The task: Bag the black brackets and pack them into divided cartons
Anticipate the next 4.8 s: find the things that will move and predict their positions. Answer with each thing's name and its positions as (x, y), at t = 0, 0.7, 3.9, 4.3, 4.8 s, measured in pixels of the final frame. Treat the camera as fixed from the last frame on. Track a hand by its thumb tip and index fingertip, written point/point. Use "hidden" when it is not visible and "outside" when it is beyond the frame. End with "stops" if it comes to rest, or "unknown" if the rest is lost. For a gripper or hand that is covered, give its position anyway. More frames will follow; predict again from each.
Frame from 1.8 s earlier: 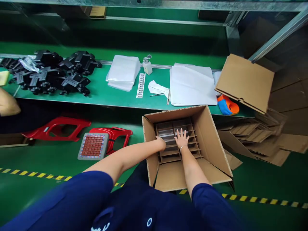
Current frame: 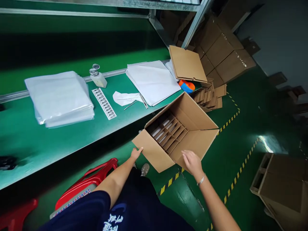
open brown cardboard carton: (176, 133) (186, 137) (164, 146) (169, 147) (172, 156)
cardboard divider grid: (168, 133) (168, 133) (168, 133) (168, 133) (168, 144)
left hand: (142, 148)/(141, 148) (163, 136)/(161, 134) (76, 148)/(85, 145) (143, 143)/(152, 141) (143, 144)/(143, 145)
right hand: (181, 157)/(177, 154) (163, 149)/(162, 146) (103, 155)/(103, 155) (151, 154)/(155, 150) (171, 125)/(175, 122)

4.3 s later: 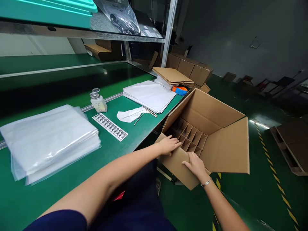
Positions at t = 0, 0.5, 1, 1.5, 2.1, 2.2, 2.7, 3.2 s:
open brown cardboard carton: (202, 138) (212, 144) (206, 132) (208, 133) (209, 135) (209, 133) (203, 126) (203, 128)
cardboard divider grid: (189, 138) (190, 149) (187, 145) (186, 144) (185, 147) (185, 147) (185, 146) (186, 138)
left hand: (169, 154)/(179, 146) (169, 156)/(170, 157) (173, 143)/(173, 144) (173, 144)/(172, 143) (173, 145)/(172, 143) (173, 144)/(172, 143) (174, 144)/(172, 143) (172, 144)/(173, 140)
right hand: (184, 162)/(185, 156) (183, 127)/(185, 123) (181, 124)/(183, 121) (182, 124)/(183, 122) (184, 125)/(185, 123) (186, 126)/(188, 125) (185, 129)/(187, 128) (184, 118)/(186, 120)

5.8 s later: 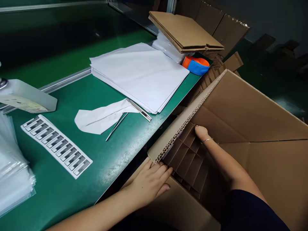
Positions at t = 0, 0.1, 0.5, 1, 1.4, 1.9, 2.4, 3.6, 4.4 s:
open brown cardboard carton: (224, 157) (225, 157) (214, 140) (204, 134) (210, 132) (231, 179) outside stops
cardboard divider grid: (190, 157) (189, 156) (184, 149) (182, 150) (186, 151) (194, 162) hidden hidden hidden

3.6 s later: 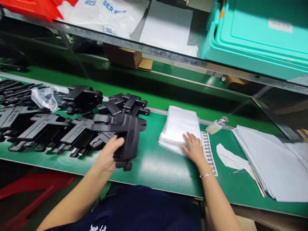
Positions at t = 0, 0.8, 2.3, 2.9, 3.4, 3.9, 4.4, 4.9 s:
black plastic bracket with knobs: (123, 136) (164, 159) (173, 168) (170, 168) (167, 172) (166, 160) (169, 157) (167, 154)
left hand: (125, 137)/(128, 137) (150, 143)/(160, 146) (159, 171)/(165, 161) (156, 175)/(160, 156) (160, 181)/(162, 162) (158, 152)/(159, 143) (156, 143)/(162, 143) (156, 145)/(160, 142)
right hand: (183, 144)/(184, 134) (179, 168)/(177, 160) (182, 176)/(184, 160) (180, 175)/(183, 160) (187, 164)/(185, 168) (193, 167)/(187, 162) (184, 165)/(185, 161) (184, 160)/(183, 159)

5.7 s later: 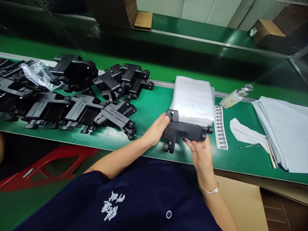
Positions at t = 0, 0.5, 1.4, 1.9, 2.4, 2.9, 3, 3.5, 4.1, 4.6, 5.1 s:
black plastic bracket with knobs: (183, 131) (185, 135) (177, 121) (180, 118) (179, 117) (174, 113) (175, 114) (177, 116) (176, 117) (179, 123) (177, 136)
left hand: (167, 115)/(174, 114) (181, 135)/(183, 112) (163, 114)/(173, 119) (168, 118)/(171, 116) (167, 114)/(170, 115) (161, 112)/(171, 113) (162, 113)/(172, 114) (164, 114)/(175, 116) (165, 117)/(176, 119) (167, 121)/(178, 125) (173, 132)/(177, 141)
right hand: (196, 142)/(197, 131) (198, 135)/(187, 131) (181, 151)/(179, 141) (177, 147)/(181, 137) (172, 144)/(175, 134) (174, 148)/(173, 141) (175, 148)/(174, 143) (191, 145)/(189, 144) (176, 148)/(171, 143) (185, 150)/(184, 143) (176, 144)/(176, 132)

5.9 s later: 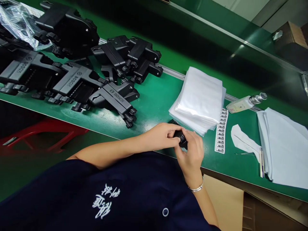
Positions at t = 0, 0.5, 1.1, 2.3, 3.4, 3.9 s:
left hand: (177, 140)/(184, 136) (175, 140)/(177, 138) (173, 137)/(183, 133) (174, 125)/(176, 128) (173, 122)/(172, 121) (167, 143)/(179, 129)
right hand: (176, 140)/(182, 130) (173, 140)/(176, 130) (176, 137)/(180, 126) (176, 136)/(181, 126) (203, 149)/(197, 145) (206, 146)/(208, 139)

